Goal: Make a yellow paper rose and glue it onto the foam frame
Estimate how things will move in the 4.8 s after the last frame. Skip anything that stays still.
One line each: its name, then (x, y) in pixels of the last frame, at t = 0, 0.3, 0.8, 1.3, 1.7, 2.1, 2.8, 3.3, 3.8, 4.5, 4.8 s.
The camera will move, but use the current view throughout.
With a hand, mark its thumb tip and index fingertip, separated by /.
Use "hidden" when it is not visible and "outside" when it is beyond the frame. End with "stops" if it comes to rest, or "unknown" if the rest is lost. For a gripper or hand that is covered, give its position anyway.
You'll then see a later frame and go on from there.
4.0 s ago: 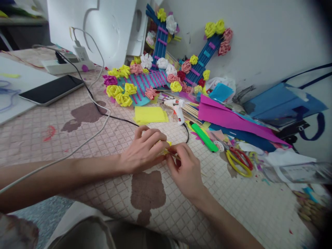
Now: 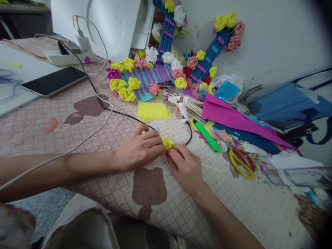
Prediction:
yellow paper rose: (168, 144) (167, 144) (167, 145) (168, 145) (167, 146) (167, 146) (154, 156) (155, 155) (153, 153) stops
wooden skewer: (190, 160) (190, 161) (191, 161) (186, 160) (183, 160) (209, 152) (195, 135) stops
white hot glue gun: (181, 104) (181, 104) (181, 104) (181, 104) (181, 104) (181, 104) (181, 102) (195, 115) (188, 157) (179, 158) (178, 158)
left hand: (163, 151)/(159, 152) (162, 151)/(158, 152) (165, 151)/(159, 151) (165, 150)/(161, 151) (163, 148)/(160, 149) (162, 148)/(161, 149) (144, 157)/(147, 160) stops
right hand: (168, 154)/(167, 155) (168, 154)/(167, 153) (169, 154)/(167, 155) (169, 154)/(168, 155) (183, 161)/(180, 163) (210, 156)/(208, 157) (182, 116)/(186, 113) (189, 129)/(188, 130) (188, 168)/(189, 166) (183, 170)/(186, 168) (181, 168)/(187, 169)

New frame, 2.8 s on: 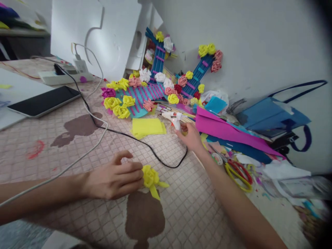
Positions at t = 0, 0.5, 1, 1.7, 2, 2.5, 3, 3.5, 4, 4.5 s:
yellow paper rose: (150, 177) (151, 176) (149, 174) (149, 172) (149, 172) (150, 172) (152, 171) (155, 173) stops
white hot glue gun: (175, 118) (190, 133) (186, 180) (177, 182) (175, 181) (177, 182) (184, 177) (191, 142) stops
left hand: (139, 179)/(143, 182) (138, 178)/(143, 183) (138, 178)/(143, 181) (139, 178)/(143, 182) (138, 179)/(143, 183) (139, 177)/(143, 181) (141, 173)/(147, 176) (147, 172)/(148, 173) (148, 172)/(150, 174) (149, 173)/(154, 162)
right hand: (177, 130)/(181, 127) (184, 144)/(184, 145) (186, 189)/(187, 186) (181, 191)/(184, 189) (179, 189)/(185, 189) (181, 191)/(185, 189) (185, 185)/(187, 182) (187, 151)/(191, 160) stops

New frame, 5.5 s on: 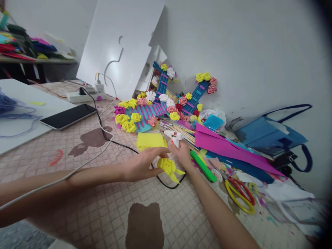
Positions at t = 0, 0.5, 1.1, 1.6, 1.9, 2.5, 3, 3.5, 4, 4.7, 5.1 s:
yellow paper rose: (167, 165) (165, 166) (165, 169) (163, 170) (163, 169) (164, 175) (164, 174) (160, 162) (160, 160) (162, 170) (164, 187)
white hot glue gun: (175, 137) (177, 137) (182, 140) stops
left hand: (159, 170)/(169, 155) (159, 170)/(167, 152) (159, 173)/(168, 155) (158, 175)/(168, 156) (158, 172)/(166, 153) (161, 178)/(168, 148) (159, 178)/(168, 149) (154, 165)/(161, 139) (154, 161)/(160, 138) (155, 172)/(165, 148) (157, 189)/(172, 163)
right hand: (173, 142)/(173, 141) (179, 141)/(178, 139) (177, 153)/(175, 153) (176, 154)/(180, 161) (205, 143)/(202, 153) (170, 166)/(163, 167) (185, 154)/(186, 156) (262, 137)/(267, 141) (237, 136)/(211, 142) (214, 141)/(211, 152) (209, 146)/(202, 145)

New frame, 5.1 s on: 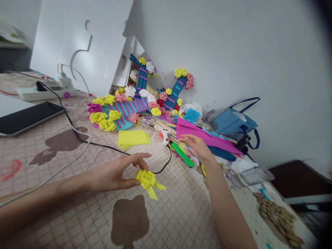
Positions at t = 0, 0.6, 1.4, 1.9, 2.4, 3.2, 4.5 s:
yellow paper rose: (146, 179) (146, 185) (145, 199) (143, 203) (143, 203) (143, 196) (141, 194)
white hot glue gun: (163, 135) (163, 135) (162, 133) (167, 124) (163, 123) (157, 127) (156, 126)
left hand: (140, 182)/(152, 156) (139, 188)/(153, 163) (138, 206)/(156, 177) (138, 211)/(156, 181) (138, 213)/(156, 183) (137, 203)/(155, 176) (135, 201)/(154, 175)
right hand: (186, 137)/(180, 137) (188, 136)/(188, 141) (164, 135)/(167, 137) (167, 132)/(167, 132) (163, 129)/(161, 129) (158, 135)/(159, 132) (157, 133)/(158, 131)

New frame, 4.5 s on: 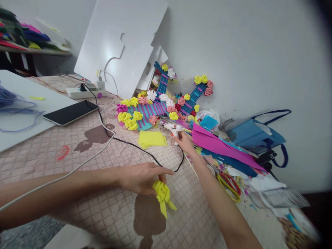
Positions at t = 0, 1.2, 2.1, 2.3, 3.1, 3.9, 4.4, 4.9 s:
yellow paper rose: (162, 192) (161, 185) stops
wooden skewer: (191, 166) (191, 166) (192, 168) (193, 168) (190, 177) (178, 208) stops
left hand: (155, 196)/(175, 175) (155, 184)/(172, 171) (156, 181)/(169, 172) (157, 185)/(170, 174) (159, 190)/(174, 174) (153, 204)/(161, 196) (159, 202)/(161, 202) (158, 205)/(156, 207)
right hand: (174, 137)/(175, 134) (195, 165)/(190, 161) (193, 166)/(194, 168) (193, 166)/(193, 169) (191, 178)/(186, 177) (175, 207)/(171, 208) (173, 206)/(170, 207) (170, 207)/(167, 209)

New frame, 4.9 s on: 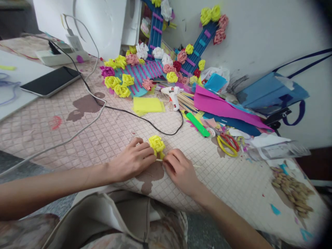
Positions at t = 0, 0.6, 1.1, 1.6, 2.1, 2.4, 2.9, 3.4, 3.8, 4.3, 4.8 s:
yellow paper rose: (157, 145) (156, 145) (156, 146) (155, 146) (154, 147) (154, 147) (154, 148) (153, 150) (151, 150) stops
wooden skewer: (171, 162) (168, 159) (167, 160) (166, 159) (166, 159) (166, 160) (166, 160) (166, 159) (177, 163) (206, 152) (192, 130)
left hand: (154, 161)/(153, 162) (153, 159)/(152, 161) (154, 159)/(151, 160) (153, 158)/(152, 160) (154, 159)/(152, 160) (152, 159)/(150, 160) (153, 159)/(152, 158) (150, 159)/(150, 158) (148, 160)/(149, 160) (147, 159)/(148, 160) (144, 156)/(145, 160)
right hand: (166, 162)/(163, 164) (156, 160)/(156, 161) (156, 160)/(157, 161) (157, 161)/(154, 161) (158, 159)/(155, 159) (158, 160)/(157, 160) (157, 159)/(156, 160) (161, 161)/(159, 156) (177, 164)/(174, 165) (209, 155)/(207, 152) (193, 131)/(193, 130)

